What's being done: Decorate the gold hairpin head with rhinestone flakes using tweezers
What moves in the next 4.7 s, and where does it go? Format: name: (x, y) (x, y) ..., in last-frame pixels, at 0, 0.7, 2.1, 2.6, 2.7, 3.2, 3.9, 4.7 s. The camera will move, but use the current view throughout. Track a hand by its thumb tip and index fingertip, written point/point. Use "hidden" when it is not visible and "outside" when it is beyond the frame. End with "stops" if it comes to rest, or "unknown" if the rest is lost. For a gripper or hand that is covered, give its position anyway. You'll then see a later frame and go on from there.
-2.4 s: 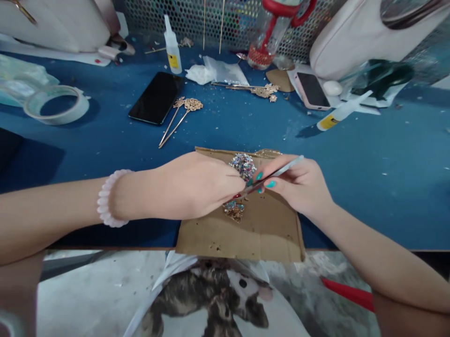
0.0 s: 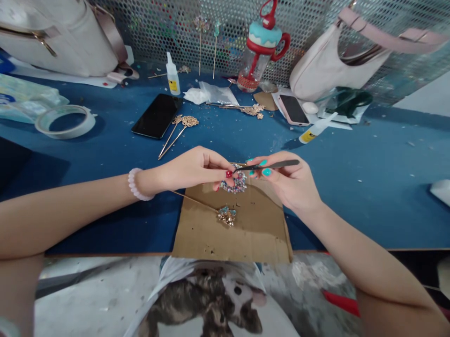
metal tweezers: (266, 166) (266, 166) (270, 166) (268, 167) (266, 169) (262, 178) (261, 174) (264, 174)
left hand: (232, 177)/(237, 181) (232, 177)/(233, 183) (236, 190)/(228, 193) (230, 186)/(232, 186) (234, 190)/(226, 187) (230, 193)/(222, 196) (225, 184)/(218, 189) (224, 184)/(212, 192)
right hand: (261, 171)/(264, 166) (260, 172)/(263, 168) (269, 168)/(268, 163) (264, 167)/(264, 165) (262, 171)/(261, 169) (254, 183)/(254, 180) (255, 176)/(256, 176) (256, 175)/(256, 176)

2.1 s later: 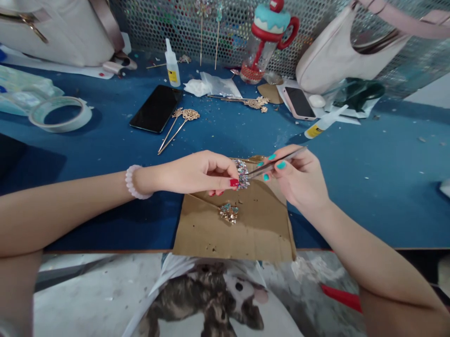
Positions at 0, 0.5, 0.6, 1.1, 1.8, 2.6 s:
metal tweezers: (276, 162) (273, 163) (271, 165) (267, 174) (266, 171) (269, 171)
left hand: (238, 187)/(230, 190) (232, 182)/(234, 183) (236, 186)/(228, 184) (232, 190)/(223, 193) (228, 181)/(220, 185) (225, 181)/(214, 188)
right hand: (275, 164)/(274, 159) (269, 163)/(269, 161) (266, 168)/(266, 165) (258, 179)/(258, 177) (259, 173)/(260, 172) (261, 171)/(260, 172)

